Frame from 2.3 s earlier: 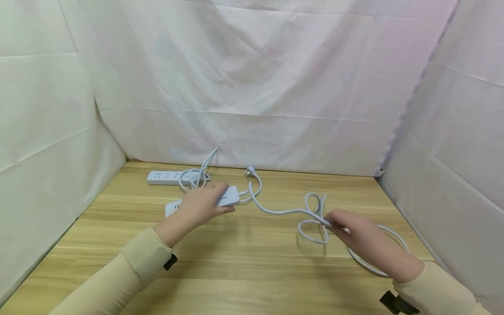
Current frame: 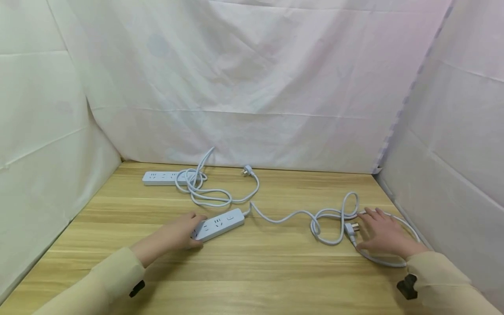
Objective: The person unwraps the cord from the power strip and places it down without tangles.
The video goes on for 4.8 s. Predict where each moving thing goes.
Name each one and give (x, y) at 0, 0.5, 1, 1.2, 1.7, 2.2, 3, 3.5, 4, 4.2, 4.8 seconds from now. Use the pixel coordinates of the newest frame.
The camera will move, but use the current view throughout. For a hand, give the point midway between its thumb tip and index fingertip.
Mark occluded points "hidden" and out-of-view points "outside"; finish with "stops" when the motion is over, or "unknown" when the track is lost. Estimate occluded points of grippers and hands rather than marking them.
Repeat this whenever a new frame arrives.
white power strip with cord: (218, 226) (218, 225) (235, 221) (245, 217) (261, 209) (274, 202) (281, 188) (283, 182) stops
left hand: (204, 233) (198, 240) (218, 239) (228, 236) (245, 226) (258, 217) (264, 203) (269, 194) stops
right hand: (360, 233) (353, 231) (347, 226) (343, 225) (331, 220) (316, 215) (308, 204) (307, 196) (308, 195) (308, 196) (310, 200)

